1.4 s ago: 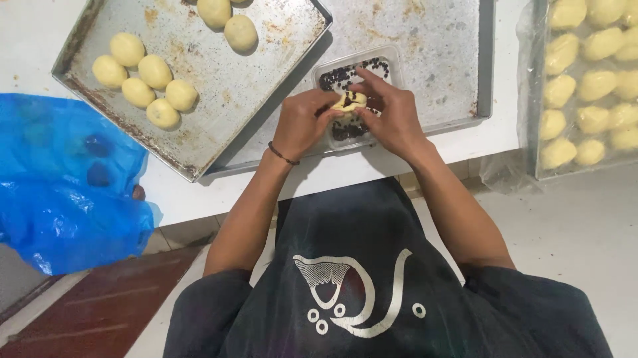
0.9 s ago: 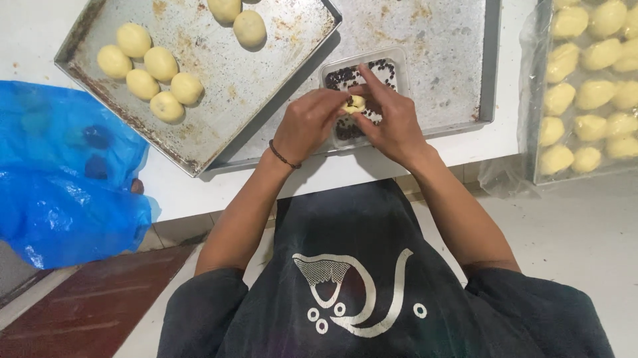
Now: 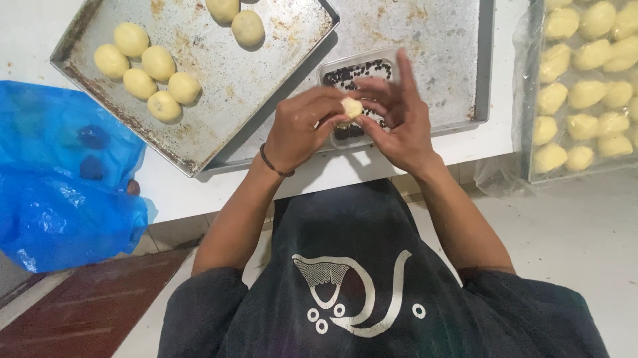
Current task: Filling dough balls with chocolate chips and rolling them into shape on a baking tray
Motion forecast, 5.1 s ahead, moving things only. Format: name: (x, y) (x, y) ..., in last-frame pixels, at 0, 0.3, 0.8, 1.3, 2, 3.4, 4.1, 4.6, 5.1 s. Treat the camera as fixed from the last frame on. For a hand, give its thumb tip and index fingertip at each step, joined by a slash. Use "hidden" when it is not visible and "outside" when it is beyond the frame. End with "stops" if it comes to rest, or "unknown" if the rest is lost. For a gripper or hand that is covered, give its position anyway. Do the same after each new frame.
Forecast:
yellow dough ball with chocolate chip filling: (351, 107) (348, 132) (343, 149) (315, 171) (309, 186) (273, 10) (255, 10) stops
left hand: (350, 116)/(344, 112) (350, 136)/(344, 132) (342, 170)/(338, 147) (312, 170)/(314, 176) (297, 184)/(310, 191) (225, 212)/(222, 208) (205, 215)/(201, 211) (200, 217)/(199, 213) (169, 190)/(166, 189)
right hand: (356, 115)/(402, 52) (351, 137)/(381, 66) (334, 146)/(337, 108) (360, 120)/(295, 101) (361, 130)/(293, 110) (270, 20)/outside (265, 28)/outside (258, 62)/(243, 7) (261, 56)/(261, 7)

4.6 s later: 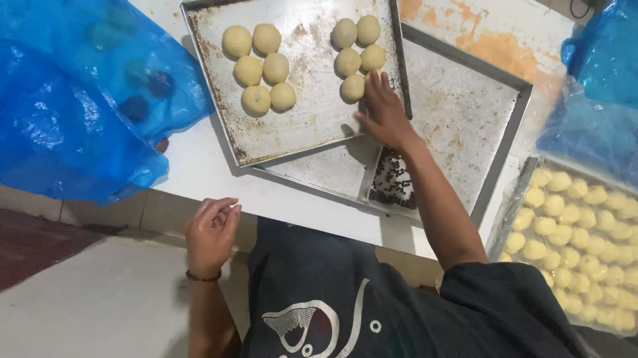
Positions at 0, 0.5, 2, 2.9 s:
left hand: (238, 207)/(237, 203) (219, 169)/(216, 167) (227, 136)/(223, 131) (224, 112)/(225, 122)
right hand: (352, 114)/(364, 76) (353, 111)/(373, 83) (349, 95)/(361, 76) (408, 84)/(425, 67)

